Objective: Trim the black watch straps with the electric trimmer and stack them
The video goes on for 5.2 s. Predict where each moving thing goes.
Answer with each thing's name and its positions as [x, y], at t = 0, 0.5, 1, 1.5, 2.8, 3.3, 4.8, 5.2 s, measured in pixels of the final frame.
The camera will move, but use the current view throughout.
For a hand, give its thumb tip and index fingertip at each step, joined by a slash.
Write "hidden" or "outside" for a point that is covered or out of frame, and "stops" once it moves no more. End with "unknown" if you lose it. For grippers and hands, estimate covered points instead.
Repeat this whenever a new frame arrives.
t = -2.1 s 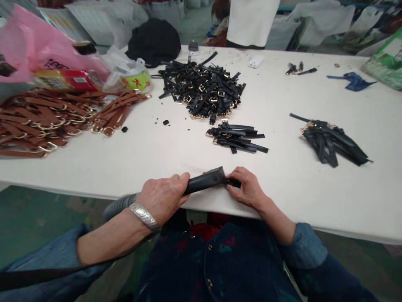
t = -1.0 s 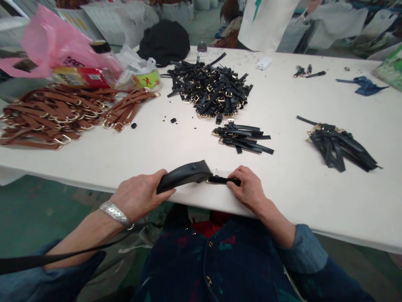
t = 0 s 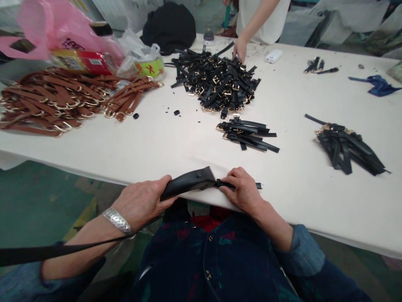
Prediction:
black electric trimmer: [188, 181] [187, 182] [187, 187] [188, 182] [182, 176] [190, 181] [190, 178] [192, 188]
left hand: [175, 195]/[167, 189] [173, 198]/[166, 192] [170, 200]/[165, 194] [174, 194]/[168, 188] [167, 186]/[161, 181] [175, 189]/[171, 184] [173, 190]/[169, 182] [167, 196]/[168, 189]
right hand: [222, 187]/[221, 185] [223, 187]/[223, 189] [221, 175]/[222, 177] [225, 184]/[220, 177] [223, 187]/[219, 182] [224, 187]/[219, 182] [230, 189]/[225, 180] [237, 191]/[229, 183]

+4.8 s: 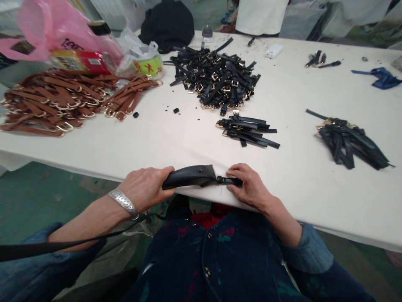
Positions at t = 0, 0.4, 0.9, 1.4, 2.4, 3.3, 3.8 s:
black electric trimmer: [190, 175] [192, 186] [195, 188] [210, 180] [211, 169] [212, 167] [187, 176]
black watch strap with gold buckle: [234, 181] [236, 182] [238, 182] [240, 181] [241, 180] [243, 181] [235, 180]
left hand: [173, 187]/[169, 180] [166, 193]/[167, 187] [166, 194]/[172, 188] [189, 187]/[189, 181] [193, 178]/[187, 171] [194, 179]/[188, 171] [171, 186]/[166, 179]
right hand: [230, 185]/[225, 177] [236, 187]/[229, 180] [238, 185]/[230, 180] [238, 185]/[231, 178] [240, 185]/[234, 179] [241, 184]/[235, 173] [240, 186]/[235, 178]

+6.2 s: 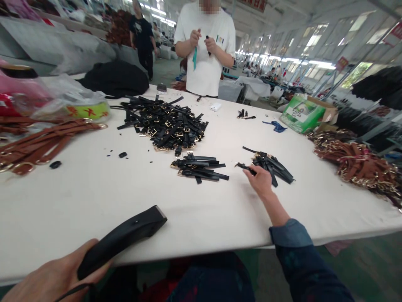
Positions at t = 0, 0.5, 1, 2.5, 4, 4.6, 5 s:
black electric trimmer: hidden hidden hidden [137, 234] [122, 248] [135, 239] [134, 239]
black watch strap with gold buckle: [247, 169] [213, 163] hidden hidden hidden hidden hidden
black watch strap with gold buckle: hidden hidden [191, 163] [191, 221] [187, 222] [188, 223] [190, 222]
right hand: [245, 171]/[247, 169] [214, 167]/[212, 160] [189, 167]/[187, 164] [191, 226]/[185, 221] [167, 227]/[166, 225] [179, 229]/[176, 220] [180, 229]/[180, 229]

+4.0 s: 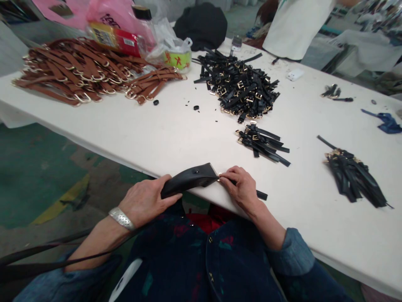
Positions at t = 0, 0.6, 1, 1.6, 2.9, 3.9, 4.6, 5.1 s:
black electric trimmer: [190, 178] [199, 176] [198, 176] [198, 175] [200, 171] [202, 175] [208, 178] [218, 182]
black watch strap with gold buckle: [237, 184] [240, 185] [241, 186] [235, 184] [242, 186] [244, 188] [245, 188] [247, 186]
left hand: [180, 194]/[170, 189] [189, 189]/[178, 184] [185, 189]/[177, 183] [184, 189]/[178, 182] [185, 177]/[180, 171] [185, 182]/[180, 174] [192, 187]/[182, 179] [201, 189]/[197, 181]
right hand: [221, 179]/[220, 178] [231, 186]/[230, 178] [232, 186]/[231, 186] [231, 171]/[231, 174] [234, 187]/[233, 181] [241, 191]/[238, 184] [242, 190]/[239, 184] [245, 192]/[244, 182]

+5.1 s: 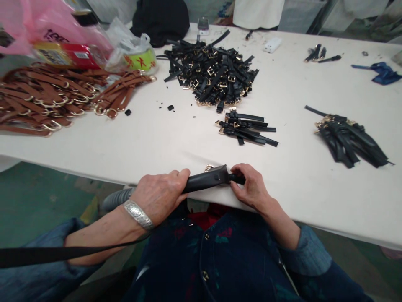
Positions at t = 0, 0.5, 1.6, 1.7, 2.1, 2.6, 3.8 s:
black electric trimmer: [203, 180] [203, 183] [193, 178] [196, 181] [204, 160] [188, 172] [194, 164]
left hand: [184, 192]/[180, 184] [181, 194]/[179, 189] [181, 192]/[168, 183] [183, 193]/[172, 186] [190, 175]/[181, 168] [177, 185]/[166, 179] [182, 181]/[172, 175]

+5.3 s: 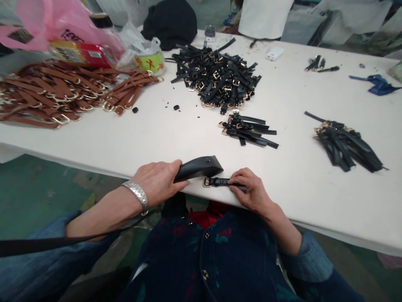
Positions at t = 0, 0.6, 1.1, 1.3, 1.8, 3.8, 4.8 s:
black electric trimmer: [198, 167] [211, 171] [188, 179] [193, 176] [193, 177] hidden hidden
black watch strap with gold buckle: [227, 182] [236, 182] [233, 181] [233, 181] [231, 181] hidden hidden
left hand: [187, 181]/[176, 175] [200, 182]/[189, 175] [176, 193]/[165, 187] [181, 190]/[172, 185] [183, 190]/[174, 187] unknown
right hand: [233, 186]/[229, 186] [235, 186]/[240, 183] [234, 186]/[233, 178] [231, 186]/[230, 180] [225, 186]/[227, 181] [309, 116]/[315, 110] unknown

